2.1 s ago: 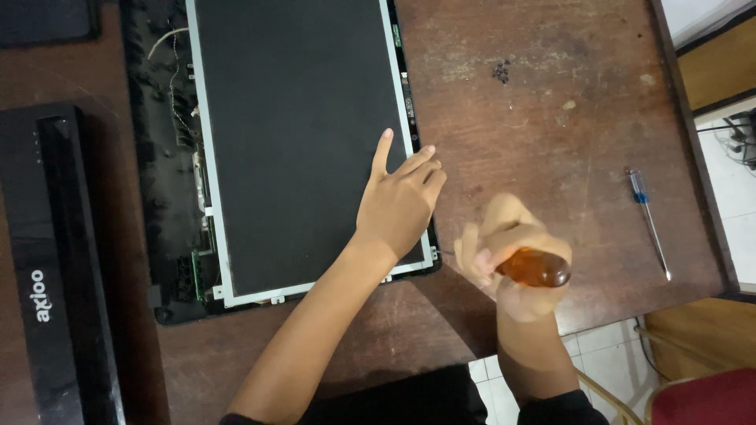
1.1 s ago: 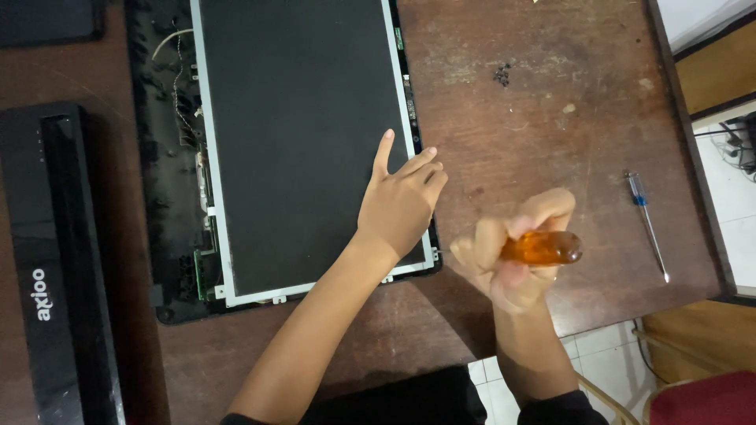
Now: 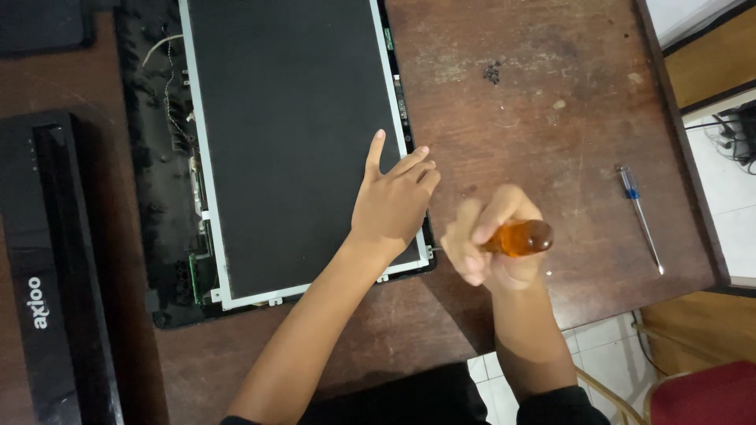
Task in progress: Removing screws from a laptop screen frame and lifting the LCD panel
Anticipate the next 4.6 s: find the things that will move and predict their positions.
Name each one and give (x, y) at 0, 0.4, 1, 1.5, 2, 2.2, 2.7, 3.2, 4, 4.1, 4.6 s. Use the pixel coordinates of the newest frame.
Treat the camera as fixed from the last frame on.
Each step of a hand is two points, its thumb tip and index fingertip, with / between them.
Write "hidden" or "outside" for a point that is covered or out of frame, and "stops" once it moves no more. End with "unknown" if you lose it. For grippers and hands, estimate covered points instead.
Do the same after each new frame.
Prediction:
orange-handled screwdriver: (506, 240) (514, 228) (508, 230) (505, 239) (504, 237) (509, 233) (503, 233) (503, 238) (501, 231) (507, 229) (709, 208)
left hand: (419, 184)/(431, 179) (413, 186)/(431, 177) (416, 189)/(429, 179) (418, 185)/(429, 179) (419, 186)/(431, 180) (418, 188)/(428, 184) (412, 231)/(422, 220) (428, 242)/(415, 246) (431, 238)/(423, 239) (430, 231)/(425, 237) (464, 112)/(484, 123)
right hand: (523, 260)/(490, 233) (545, 248)/(498, 213) (526, 250)/(490, 217) (552, 249)/(482, 210) (517, 247)/(480, 208) (517, 262)/(487, 227) (520, 273)/(483, 219) (515, 264)/(464, 252) (510, 243)/(459, 234) (531, 255)/(480, 222) (728, 234)/(747, 204)

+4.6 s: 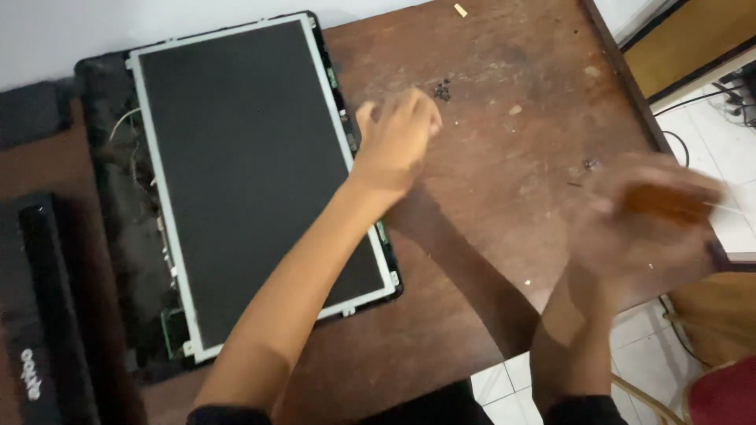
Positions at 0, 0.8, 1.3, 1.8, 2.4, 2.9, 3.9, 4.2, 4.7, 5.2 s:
orange-handled screwdriver: (647, 199) (546, 150) (478, 148) (410, 174) (382, 163) (387, 164) (424, 121) (457, 148) (481, 205) (493, 281)
laptop lid with LCD panel: (234, 189) (234, 189) (239, 181) (234, 187) (232, 189) (226, 200) (259, 227) (262, 231) (272, 238) (260, 248)
left hand: (409, 134)/(430, 141) (410, 114)/(441, 99) (406, 289)/(414, 288) (388, 265)/(390, 265) (381, 298)/(380, 304) (354, 335)/(346, 361) outside/(195, 387) outside/(183, 391) outside/(170, 414) outside/(119, 415)
right hand: (672, 223)/(681, 191) (560, 157)/(552, 143) (469, 154)/(472, 137) (400, 182)/(418, 178) (358, 177)/(378, 179) (356, 159)/(374, 159) (402, 120)/(417, 111) (432, 151)/(450, 139) (459, 210)/(476, 195) (479, 272)/(478, 267)

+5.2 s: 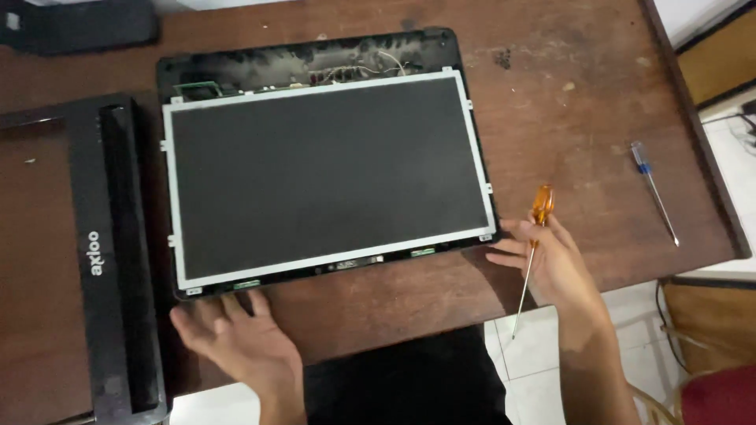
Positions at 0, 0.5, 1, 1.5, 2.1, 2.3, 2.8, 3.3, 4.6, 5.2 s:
orange-handled screwdriver: (535, 236) (511, 240) (616, 146) (527, 153) (528, 153) (531, 158) (547, 231) (535, 249) (552, 233) (550, 231)
laptop lid with LCD panel: (324, 165) (308, 138) (298, 141) stops
left hand: (193, 322)/(169, 303) (221, 263)/(166, 246) (401, 256)/(403, 232) (430, 248)/(417, 233) (427, 243)/(417, 234) (430, 243)/(417, 234) (425, 247)/(415, 234) (427, 246)/(415, 236) (424, 254)/(413, 233) (423, 251)/(412, 233)
right hand: (523, 226)/(522, 222) (501, 229)/(498, 231) (604, 170)/(602, 125) (530, 167)/(527, 125) (530, 169)/(521, 127) (531, 175)/(536, 135) (564, 260)/(521, 246) (540, 268)/(494, 253) (593, 243)/(556, 232) (566, 246)/(540, 234)

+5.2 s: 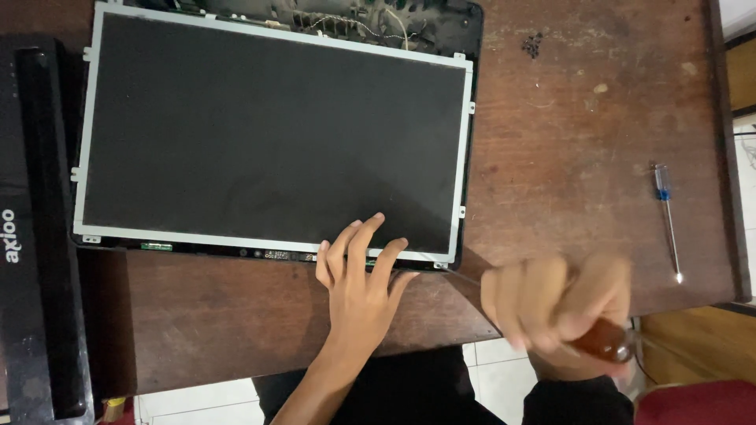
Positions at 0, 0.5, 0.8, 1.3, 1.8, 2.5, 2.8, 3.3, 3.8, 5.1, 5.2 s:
orange-handled screwdriver: (585, 332) (567, 316) (557, 323) (552, 305) (553, 291) (537, 306) (526, 293) (530, 323) (531, 270) (523, 298) (518, 280)
left hand: (412, 266)/(402, 247) (412, 267)/(403, 248) (411, 267)/(403, 247) (411, 265)/(403, 245) (411, 263)/(402, 245) (410, 265)/(403, 244) (413, 264)/(403, 244) (412, 264)/(403, 243) (412, 263)/(403, 243) (419, 268)/(403, 240) (430, 274)/(405, 241)
right hand: (606, 363)/(570, 330) (604, 367)/(570, 307) (608, 310)/(534, 330) (537, 308)/(542, 311) (539, 328)/(530, 295) (548, 343)/(509, 300) (535, 276)/(482, 294) (528, 299)/(482, 326) (527, 271)/(495, 299) (540, 277)/(490, 311) (542, 259)/(491, 287)

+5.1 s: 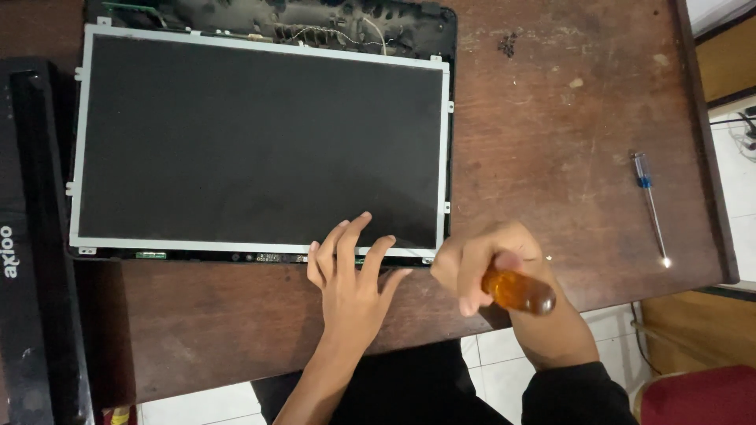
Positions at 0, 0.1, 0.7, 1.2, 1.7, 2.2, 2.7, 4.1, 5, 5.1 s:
orange-handled screwdriver: (503, 286) (499, 270) (493, 298) (513, 283) (522, 276) (520, 291) (508, 320) (755, 148) (696, 138) (643, 140)
left hand: (410, 267)/(392, 240) (420, 272)/(394, 241) (429, 264)/(428, 257) (426, 263)/(429, 261) (429, 262)/(430, 259) (430, 261)/(431, 259) (425, 253)/(427, 264) (507, 36)/(514, 48) (448, 237)/(425, 214) (457, 250)/(426, 220)
right hand: (516, 264)/(474, 302) (518, 248)/(476, 279) (495, 274)/(448, 273) (518, 258)/(480, 297) (526, 273)/(480, 299) (517, 287)/(489, 288) (521, 295)/(477, 335) outside/(748, 136) (709, 151)/(701, 122) (651, 154)/(641, 131)

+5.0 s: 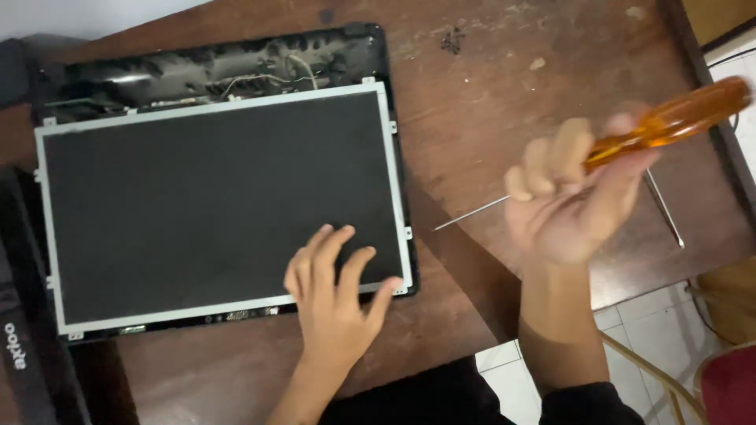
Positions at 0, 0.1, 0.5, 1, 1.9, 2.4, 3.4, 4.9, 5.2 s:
orange-handled screwdriver: (614, 146) (552, 160) (510, 163) (506, 168) (427, 265) (457, 238) (412, 241) (418, 226) (412, 238)
left hand: (397, 274)/(371, 253) (411, 285)/(376, 257) (413, 291)/(375, 260) (411, 288)/(377, 259) (409, 289)/(376, 258) (408, 289)/(376, 259) (407, 291)/(373, 260) (409, 291)/(375, 261) (490, 391)/(493, 388)
right hand: (637, 157)/(611, 131) (565, 173)/(545, 152) (525, 174)/(497, 155) (528, 178)/(497, 160) (403, 261)/(428, 265) (468, 251)/(444, 233) (448, 244)/(430, 245) (446, 212)/(396, 238) (435, 255)/(403, 234)

